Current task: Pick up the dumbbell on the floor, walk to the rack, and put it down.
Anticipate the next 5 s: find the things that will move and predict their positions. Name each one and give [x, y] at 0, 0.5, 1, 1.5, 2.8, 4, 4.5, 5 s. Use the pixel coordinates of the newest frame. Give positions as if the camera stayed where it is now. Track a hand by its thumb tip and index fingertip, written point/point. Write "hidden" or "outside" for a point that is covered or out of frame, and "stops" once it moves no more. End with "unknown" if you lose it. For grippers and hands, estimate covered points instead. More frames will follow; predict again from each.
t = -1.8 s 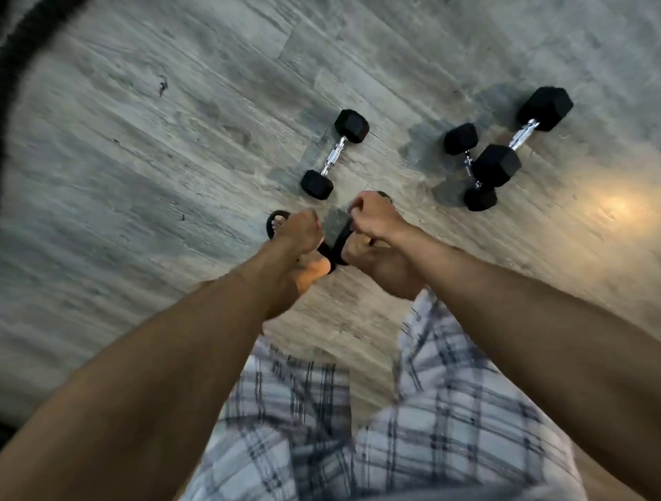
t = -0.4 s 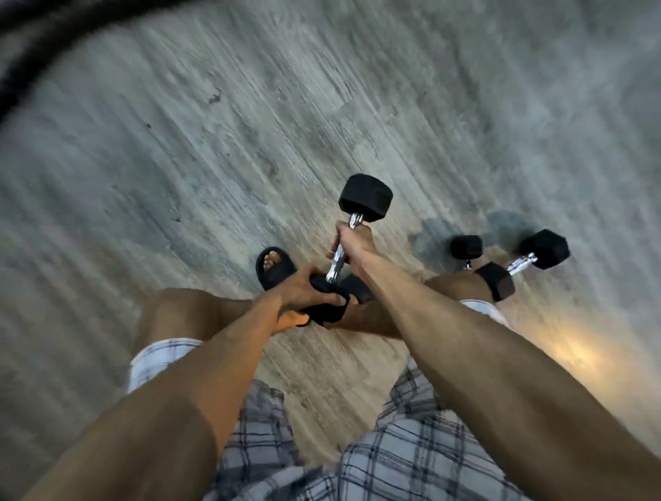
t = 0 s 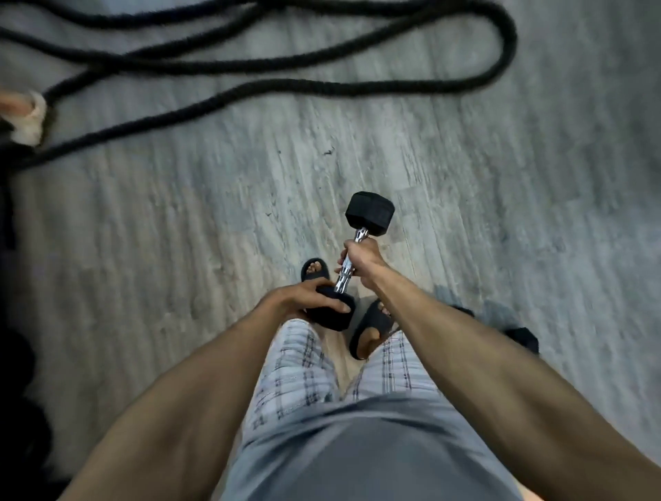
small black hex dumbbell: [351, 262] [265, 310] [140, 370] [11, 412] outside outside outside outside
left hand: [347, 312]/[338, 293] [274, 360]/[268, 346] [138, 421]/[154, 399] outside/[29, 434] outside outside outside outside
right hand: [345, 247]/[341, 248] [255, 294]/[253, 298] [123, 362]/[121, 365] outside outside outside outside outside

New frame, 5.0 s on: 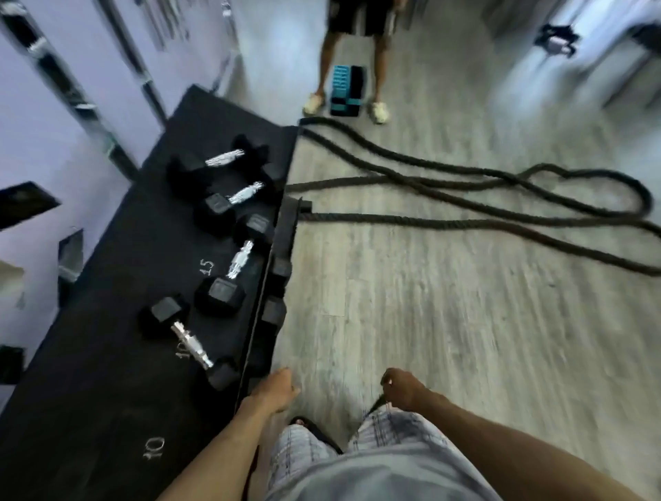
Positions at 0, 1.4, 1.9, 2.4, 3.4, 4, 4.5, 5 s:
left hand: [303, 388]/[296, 389] outside outside outside outside outside outside outside
right hand: [391, 386]/[391, 391] outside outside outside outside outside outside outside

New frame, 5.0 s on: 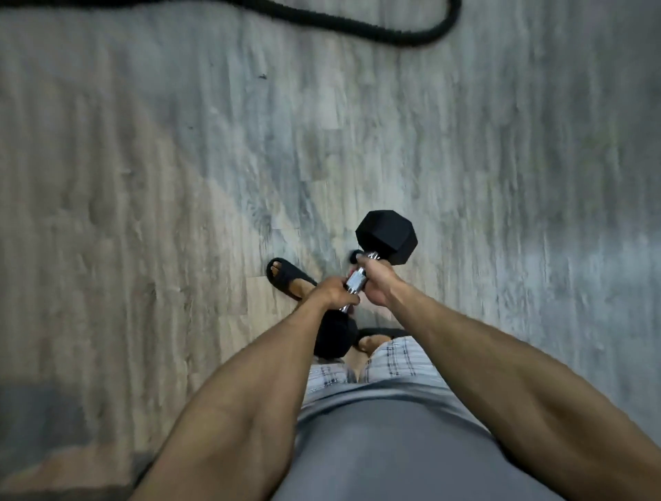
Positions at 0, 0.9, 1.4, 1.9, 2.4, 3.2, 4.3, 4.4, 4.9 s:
large black hex dumbbell: [358, 280] [126, 133] outside outside outside outside outside outside outside
left hand: [346, 294]/[343, 293] [162, 161]/[169, 172] [27, 69]/[39, 88] outside outside outside outside unknown
right hand: [350, 257]/[352, 259] [117, 133]/[115, 130] outside outside outside outside outside outside outside

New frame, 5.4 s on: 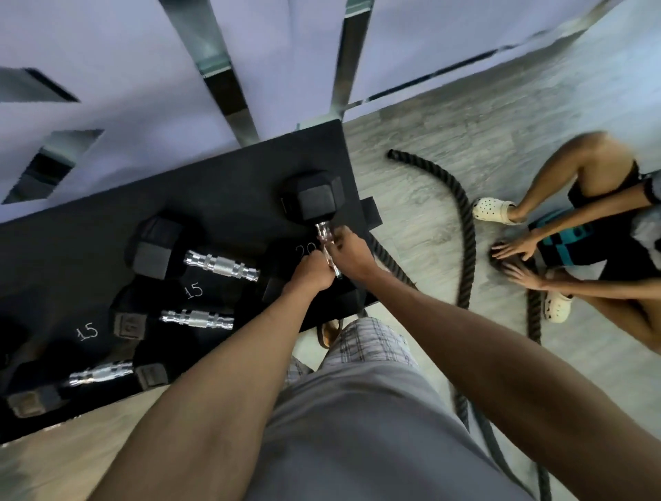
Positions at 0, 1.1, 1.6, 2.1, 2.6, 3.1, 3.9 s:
left hand: [330, 264]/[323, 267] outside outside outside outside outside outside
right hand: [330, 246]/[335, 243] outside outside outside outside outside outside

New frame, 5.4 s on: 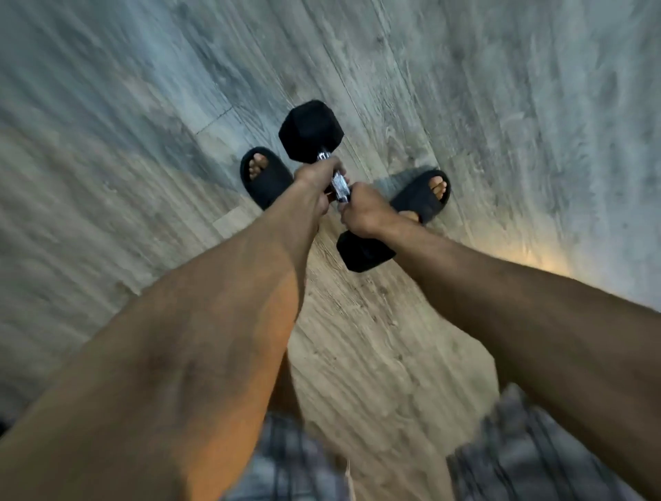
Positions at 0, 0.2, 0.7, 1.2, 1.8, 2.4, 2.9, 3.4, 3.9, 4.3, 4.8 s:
small black hex dumbbell: [338, 186] [296, 228] outside outside outside outside outside outside outside outside outside
left hand: [339, 172]/[337, 171] [291, 217]/[284, 215] outside outside outside outside outside outside outside outside outside
right hand: [337, 206]/[339, 205] [303, 262]/[307, 238] outside outside outside outside outside outside outside outside outside

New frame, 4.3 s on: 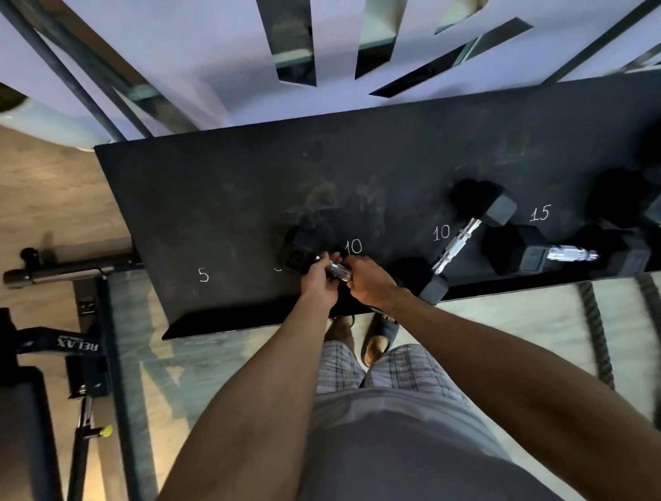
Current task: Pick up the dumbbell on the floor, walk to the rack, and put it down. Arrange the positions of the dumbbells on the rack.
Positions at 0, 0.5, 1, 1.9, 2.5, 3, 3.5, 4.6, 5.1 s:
small black hex dumbbell: [456, 246] [456, 246] [456, 246] [456, 246] [458, 246] [459, 239] [460, 222] [459, 229] [456, 237]
small black hex dumbbell: [337, 271] [341, 252] [356, 235] [356, 250] stops
left hand: [331, 256]/[335, 254] [345, 232]/[343, 236] [366, 216]/[362, 222] [373, 277]/[369, 287] [455, 259]/[447, 262] [461, 257]/[449, 252] [465, 235]/[456, 234] [461, 241]/[452, 237] [459, 251]/[447, 248]
right hand: [350, 284]/[346, 273] [344, 263]/[343, 249] [350, 247]/[354, 240] [413, 253]/[407, 261] [466, 235]/[463, 247] [466, 230]/[459, 233] [459, 206]/[458, 212] [455, 214]/[453, 218] [455, 223]/[451, 225]

